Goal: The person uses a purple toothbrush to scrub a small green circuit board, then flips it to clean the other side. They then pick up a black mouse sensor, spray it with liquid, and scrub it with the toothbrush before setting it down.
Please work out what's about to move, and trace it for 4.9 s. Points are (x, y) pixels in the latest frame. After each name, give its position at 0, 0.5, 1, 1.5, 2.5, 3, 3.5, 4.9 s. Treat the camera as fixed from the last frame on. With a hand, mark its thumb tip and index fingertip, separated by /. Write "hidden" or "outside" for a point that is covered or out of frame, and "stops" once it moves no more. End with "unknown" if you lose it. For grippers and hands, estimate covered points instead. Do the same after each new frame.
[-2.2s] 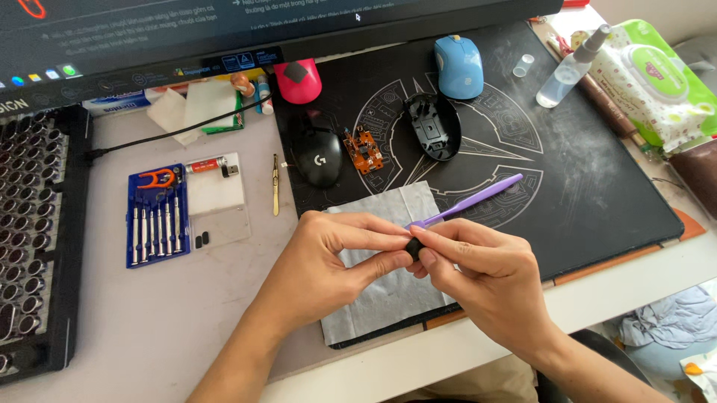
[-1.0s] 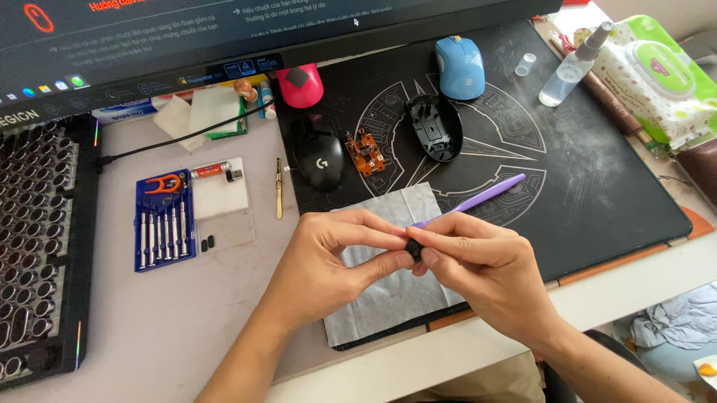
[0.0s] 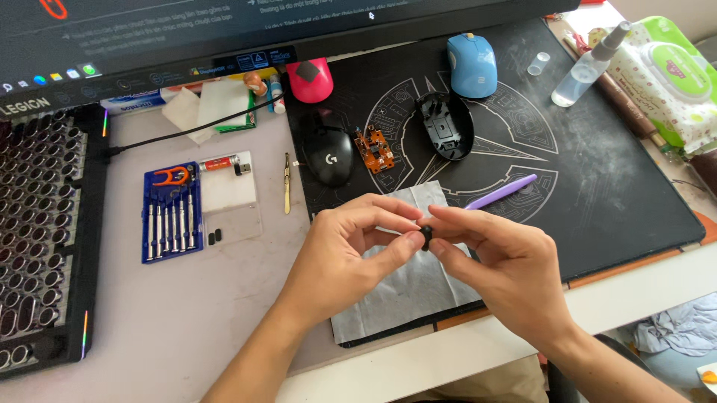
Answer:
black scroll wheel hub: (427, 236) (426, 232) (420, 236) (449, 231) (439, 241) (409, 213) (404, 230) hidden
black rubber ring: (425, 235) (423, 231) (417, 234) (394, 221) (365, 207) stops
clear spray bottle: (588, 68) (588, 68) (588, 68) (588, 68) (588, 68) (588, 68) (577, 132) (514, 282)
left hand: (417, 239)/(420, 236) (417, 237)/(415, 232) (413, 236)/(411, 234) (389, 218)/(390, 220) (453, 256)/(443, 229) (419, 226)/(420, 203) (430, 237)/(398, 223) (432, 234)/(441, 215)
right hand: (433, 249)/(430, 211) (437, 242)/(430, 235) (433, 241)/(435, 245) (465, 230)/(465, 230) (440, 255)/(434, 275) (595, 84)/(676, 45) (591, 109)/(626, 43) (474, 285)/(484, 233)

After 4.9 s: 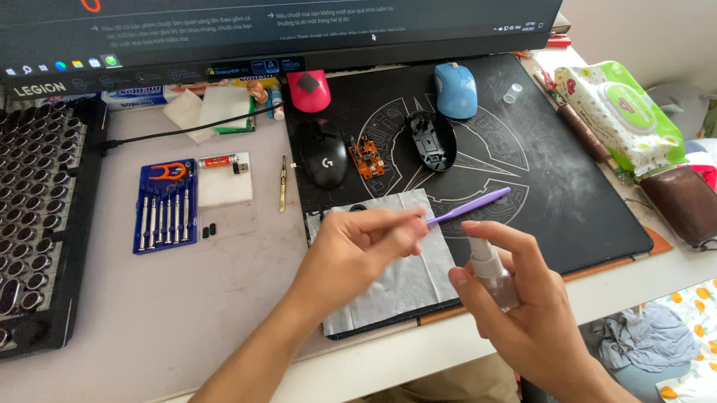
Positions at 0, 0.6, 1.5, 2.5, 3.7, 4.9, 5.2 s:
purple toothbrush: (459, 210) (459, 210) (459, 210) (459, 210) (412, 227) (426, 208) (428, 206)
black scroll wheel hub: hidden (424, 239) (395, 242) (357, 229) (376, 234) (375, 232) (367, 225)
clear spray bottle: (492, 274) (484, 277) (534, 217) (578, 189) stops
left hand: (422, 230)/(429, 216) (417, 230)/(411, 235) (406, 261)/(408, 220) (363, 252)/(369, 199) (385, 256)/(375, 185) (382, 246)/(349, 164) (373, 240)/(337, 159)
right hand: (456, 279)/(466, 232) (449, 281)/(459, 238) (519, 223)/(530, 163) (457, 225)/(443, 203) (418, 233)/(408, 229) (429, 206)/(419, 209) (436, 205)/(425, 208)

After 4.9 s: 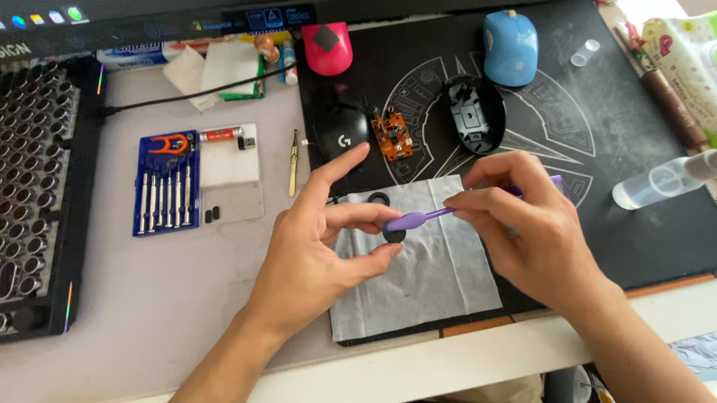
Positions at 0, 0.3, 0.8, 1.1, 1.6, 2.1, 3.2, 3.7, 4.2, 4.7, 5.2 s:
purple toothbrush: (459, 207) (462, 205) (444, 221) (454, 214) (457, 212) (473, 210) (487, 207) (460, 227) (470, 225) (481, 216) (479, 216)
black scroll wheel hub: (393, 233) (385, 224) (392, 230) (389, 232) (396, 240) (395, 237) (397, 234) (377, 218) (380, 222) (383, 227) (385, 233)
left hand: (401, 250)/(366, 146) (391, 244)/(352, 140) (396, 259)/(358, 141) (394, 256)/(361, 144) (398, 258)/(378, 160) (397, 258)/(373, 165) (400, 263)/(391, 220) (388, 251)/(357, 232) (390, 252)/(355, 242) (392, 256)/(352, 249) (393, 264)/(360, 249)
right hand: (463, 202)/(450, 204) (472, 201)/(457, 204) (450, 221)/(437, 220) (460, 208)/(450, 212) (464, 207)/(449, 210) (481, 202)/(466, 206) (496, 205)/(488, 197) (470, 229)/(462, 226) (480, 223)/(472, 220) (486, 210)/(475, 217) (480, 206)/(470, 215)

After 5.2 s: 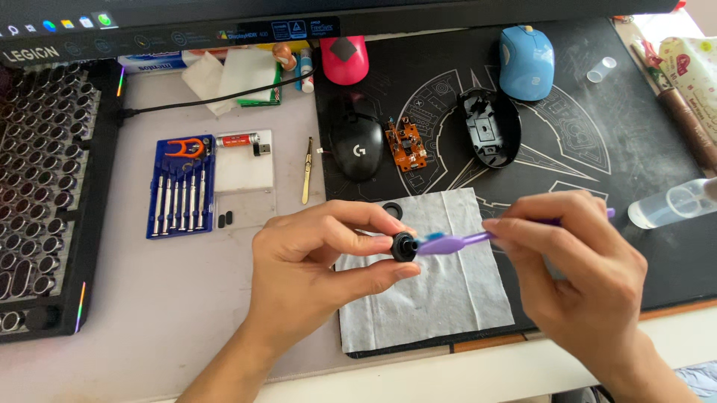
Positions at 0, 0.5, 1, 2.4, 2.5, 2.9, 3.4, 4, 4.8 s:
purple toothbrush: (499, 233) (471, 249) (452, 260) (453, 254) (456, 246) (450, 249) (455, 238) (458, 242) (445, 252)
black scroll wheel hub: (404, 247) (403, 244) (381, 227) (408, 256) (394, 241) (385, 232) (387, 218) (402, 239) (408, 243)
left hand: (411, 278)/(379, 262) (410, 277)/(386, 251) (390, 258)/(360, 249) (407, 286)/(379, 265) (393, 275)/(377, 240) (394, 263)/(364, 254) (393, 248)/(373, 217) (411, 269)/(393, 236) (418, 270)/(391, 257)
right hand: (498, 223)/(488, 231) (474, 247)/(464, 244) (458, 267)/(458, 264) (463, 260)/(461, 258) (470, 253)/(468, 252) (456, 260)/(455, 255) (463, 248)/(465, 250) (464, 245)/(464, 243) (451, 252)/(446, 248)

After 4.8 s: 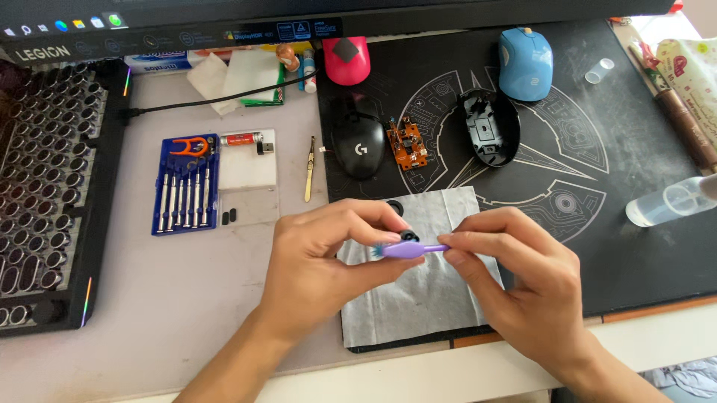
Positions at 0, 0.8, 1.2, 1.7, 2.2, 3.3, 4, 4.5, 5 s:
purple toothbrush: (445, 247) (442, 250) (439, 248) (450, 240) (450, 242) (495, 201) (489, 203) (482, 204) (465, 231)
black scroll wheel hub: (408, 237) (381, 215) (399, 226) (388, 221) (390, 222) (355, 212) (358, 230) stops
left hand: (418, 264)/(392, 250) (392, 232)/(342, 181) (409, 250)/(372, 198) (401, 249)/(351, 194) (405, 248)/(355, 194) (354, 228)/(373, 189) (366, 243)/(381, 200) (398, 224)/(400, 180) (401, 241)/(397, 156)
right hand: (451, 247)/(445, 243) (442, 253)/(447, 252) (443, 252)/(446, 251) (452, 247)/(457, 244) (451, 246)/(455, 245) (497, 206)/(495, 206) (490, 210)/(488, 210) (484, 212)/(482, 210) (469, 238)/(467, 232)

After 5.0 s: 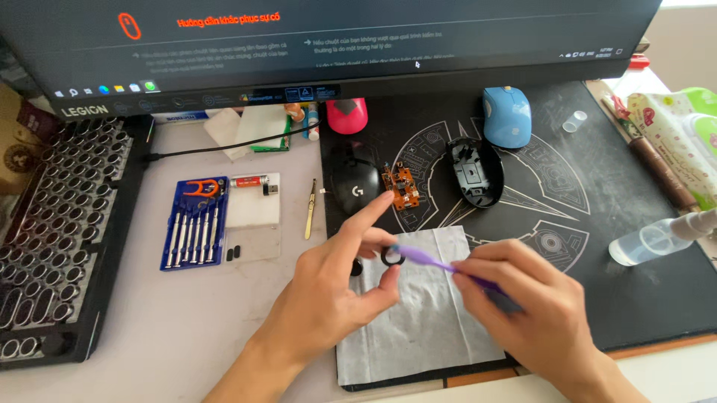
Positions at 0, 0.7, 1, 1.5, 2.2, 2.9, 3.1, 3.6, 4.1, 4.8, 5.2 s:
purple toothbrush: (453, 269) (450, 280) (442, 289) (446, 291) (449, 282) (443, 297) (456, 285) (458, 282) (451, 299) (460, 284) (450, 296)
black rubber ring: (392, 255) (392, 269) (390, 269) (389, 274) (398, 277) (397, 277) (401, 280) (399, 275) (404, 283) (391, 274) (393, 281)
left hand: (393, 278)/(388, 199) (400, 290)/(375, 197) (396, 293)/(374, 195) (394, 296)/(384, 223) (402, 303)/(406, 260) (397, 301)/(406, 263) (400, 302)/(410, 260) (398, 297)/(405, 256) (403, 303)/(412, 264) (398, 294)/(403, 237) (398, 302)/(389, 209)
right hand: (457, 276)/(455, 269) (455, 288)/(453, 281) (446, 296)/(446, 289) (451, 296)/(449, 289) (456, 285)/(454, 281) (447, 298)/(446, 296) (460, 285)/(460, 286) (462, 282)/(463, 284) (455, 297)/(455, 297) (465, 285)/(467, 287) (454, 294)/(457, 297)

